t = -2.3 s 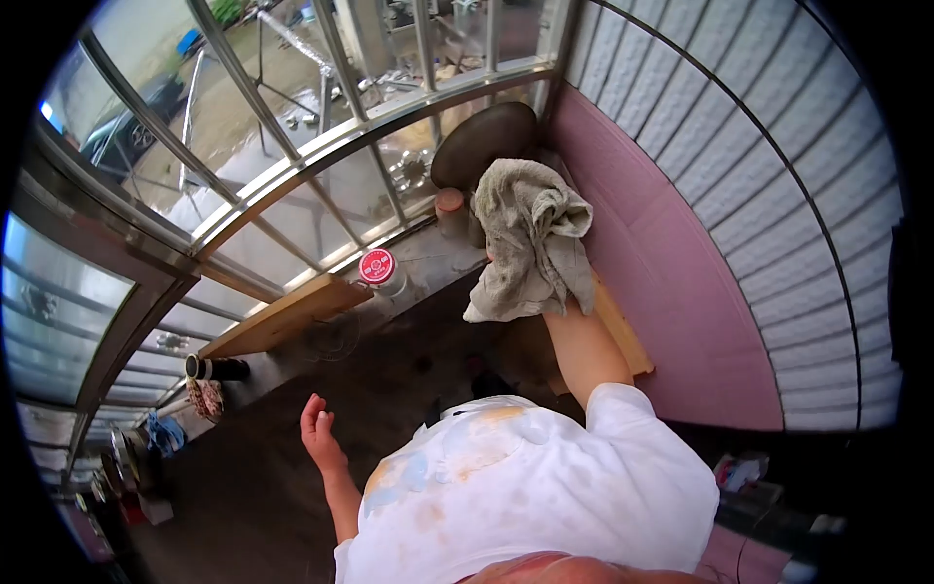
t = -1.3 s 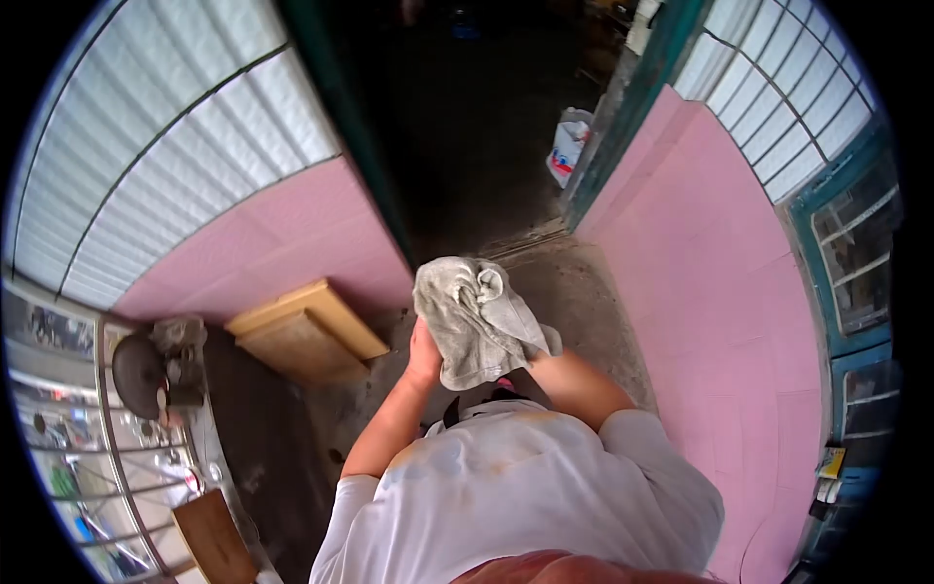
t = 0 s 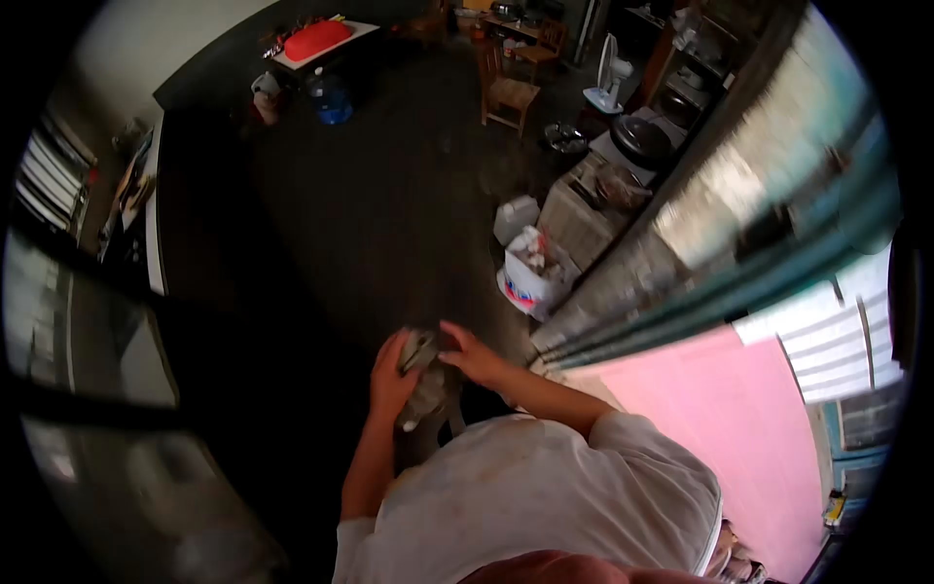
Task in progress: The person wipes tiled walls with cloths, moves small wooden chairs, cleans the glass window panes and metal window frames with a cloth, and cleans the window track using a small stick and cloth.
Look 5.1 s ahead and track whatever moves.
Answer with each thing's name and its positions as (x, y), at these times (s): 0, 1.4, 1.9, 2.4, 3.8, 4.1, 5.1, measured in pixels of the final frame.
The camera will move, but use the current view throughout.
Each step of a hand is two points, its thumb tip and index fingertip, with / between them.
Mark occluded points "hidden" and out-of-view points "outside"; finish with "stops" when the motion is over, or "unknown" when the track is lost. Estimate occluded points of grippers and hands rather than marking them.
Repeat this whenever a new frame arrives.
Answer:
grey cleaning cloth: (423, 374) hidden (350, 93) (451, 102) (516, 162) (509, 180) (612, 419)
small wooden chair with worn seat: (506, 91) (506, 91) (504, 89) (519, 114) (356, 163) (353, 253) (494, 524)
left hand: (406, 370)/(393, 336) (318, 218)/(316, 221) (346, 89)/(340, 89) (437, 102)/(422, 112) (514, 167)/(515, 184) (515, 183)/(524, 203) (623, 424)/(639, 437)
right hand: (445, 341)/(445, 316) (486, 127)/(491, 130) (478, 64)/(477, 60) (490, 70)/(490, 72) (354, 114)/(347, 117) (327, 208)/(317, 217) (468, 566)/(458, 563)

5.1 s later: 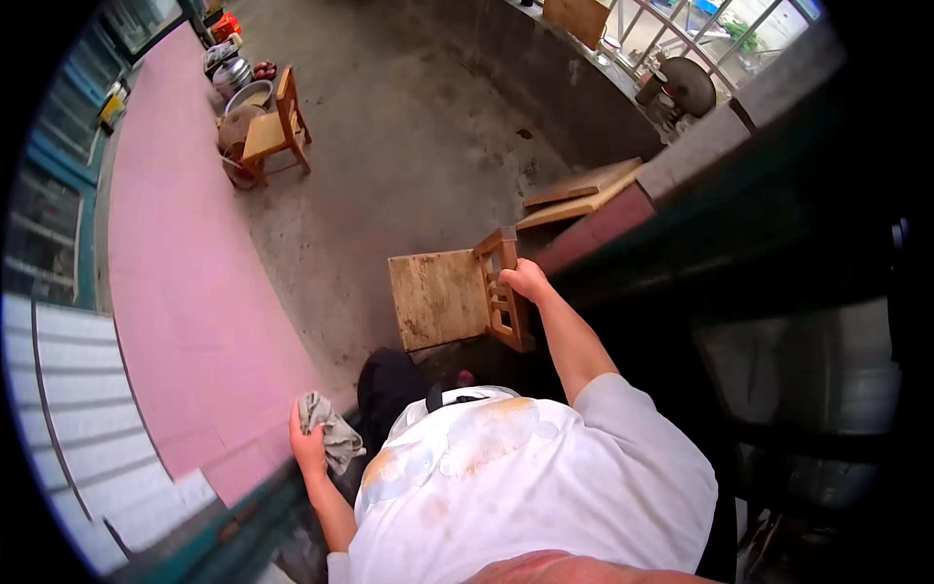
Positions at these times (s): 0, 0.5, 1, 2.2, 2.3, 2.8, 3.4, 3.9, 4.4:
grey cleaning cloth: (331, 432) (274, 252) (331, 161) (259, 167) (255, 173) (244, 164) (265, 92) (301, 37) (330, 28)
small wooden chair with worn seat: (457, 296) (473, 183) (514, 122) (518, 114) stops
small orange-yellow wooden chair: (273, 133) (273, 133) (273, 133) (273, 133) (273, 133) (265, 135) (430, 76) (478, 82) (466, 83)
left hand: (320, 425)/(299, 399) (267, 246)/(261, 226) (324, 154)/(317, 146) (253, 166)/(246, 171) (251, 171)/(244, 179) (240, 163)/(239, 170) (263, 89)/(266, 89) (299, 36)/(305, 36) (326, 25)/(335, 28)
right hand: (504, 276)/(510, 274) (515, 158)/(524, 168) (545, 111)/(545, 119) (299, 79)/(285, 71) (279, 82)/(266, 79) (280, 98)/(279, 102) (402, 45)/(405, 49) (453, 29)/(461, 36) (426, 53)/(433, 59)

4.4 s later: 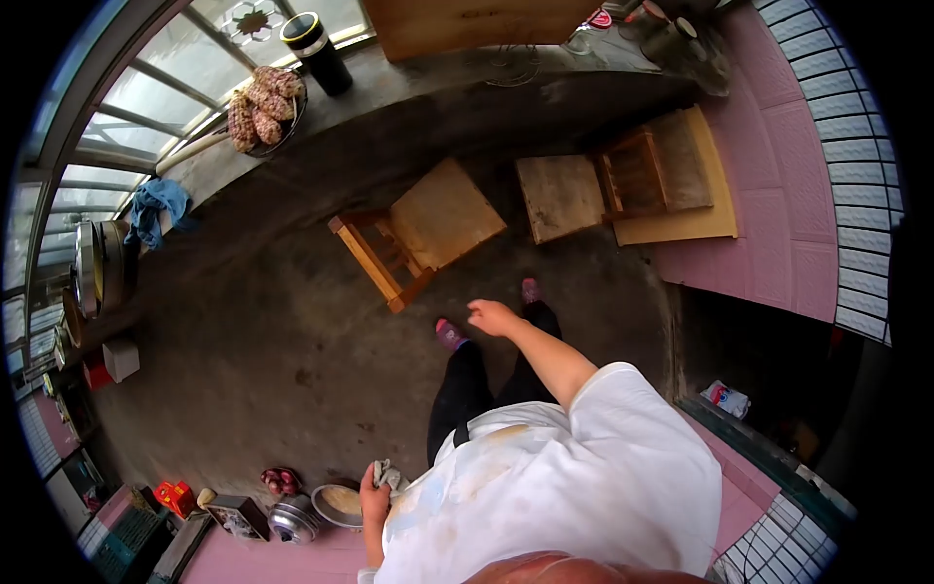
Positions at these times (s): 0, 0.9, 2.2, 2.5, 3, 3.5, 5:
grey cleaning cloth: (388, 476) (487, 357) hidden hidden hidden hidden hidden
left hand: (388, 485)/(376, 464) (474, 359)/(457, 317) unknown
right hand: (471, 320)/(471, 304) (633, 272)/(629, 264) unknown

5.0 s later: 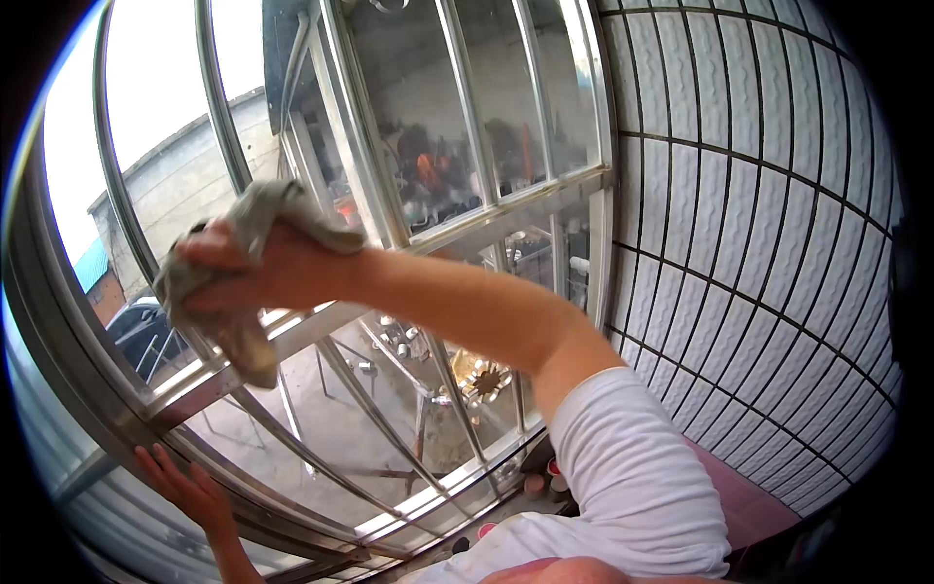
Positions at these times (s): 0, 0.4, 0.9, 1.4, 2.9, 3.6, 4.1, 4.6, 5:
grey cleaning cloth: (241, 263) (599, 105) (301, 274) (583, 113) hidden outside (230, 125) (556, 134) (530, 294)
left hand: (185, 463)/(153, 443) (187, 461)/(158, 440) (177, 467)/(154, 441) (177, 466)/(155, 439) (160, 462)/(134, 432) (158, 460)/(133, 432) (154, 456)/(128, 429) (156, 452)/(128, 428) (388, 486)/(353, 448)
right hand: (219, 298)/(195, 284) (574, 108)/(591, 95) (297, 297)/(269, 304) (553, 122)/(555, 120) unknown

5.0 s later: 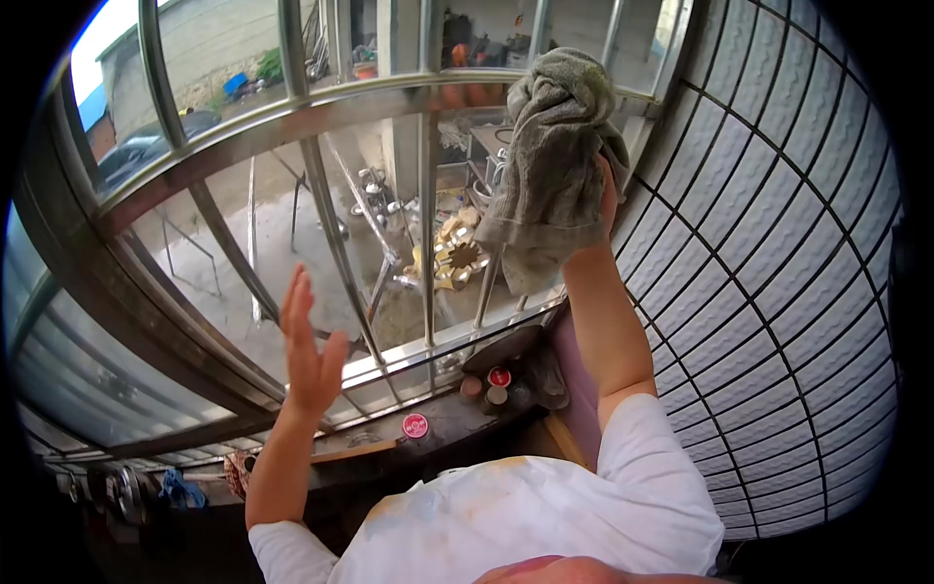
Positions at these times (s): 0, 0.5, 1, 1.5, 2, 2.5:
grey cleaning cloth: (555, 161) (402, 321) (368, 368) (409, 344) (432, 348) hidden
left hand: (332, 333)/(306, 276) (409, 381)/(391, 337) (320, 374)/(336, 344) (406, 372)/(402, 317) (319, 367)/(311, 316) unknown
right hand: (598, 152)/(570, 127) (429, 304)/(397, 305) (402, 353)/(383, 339) (405, 382)/(414, 309) (452, 340)/(442, 299) unknown

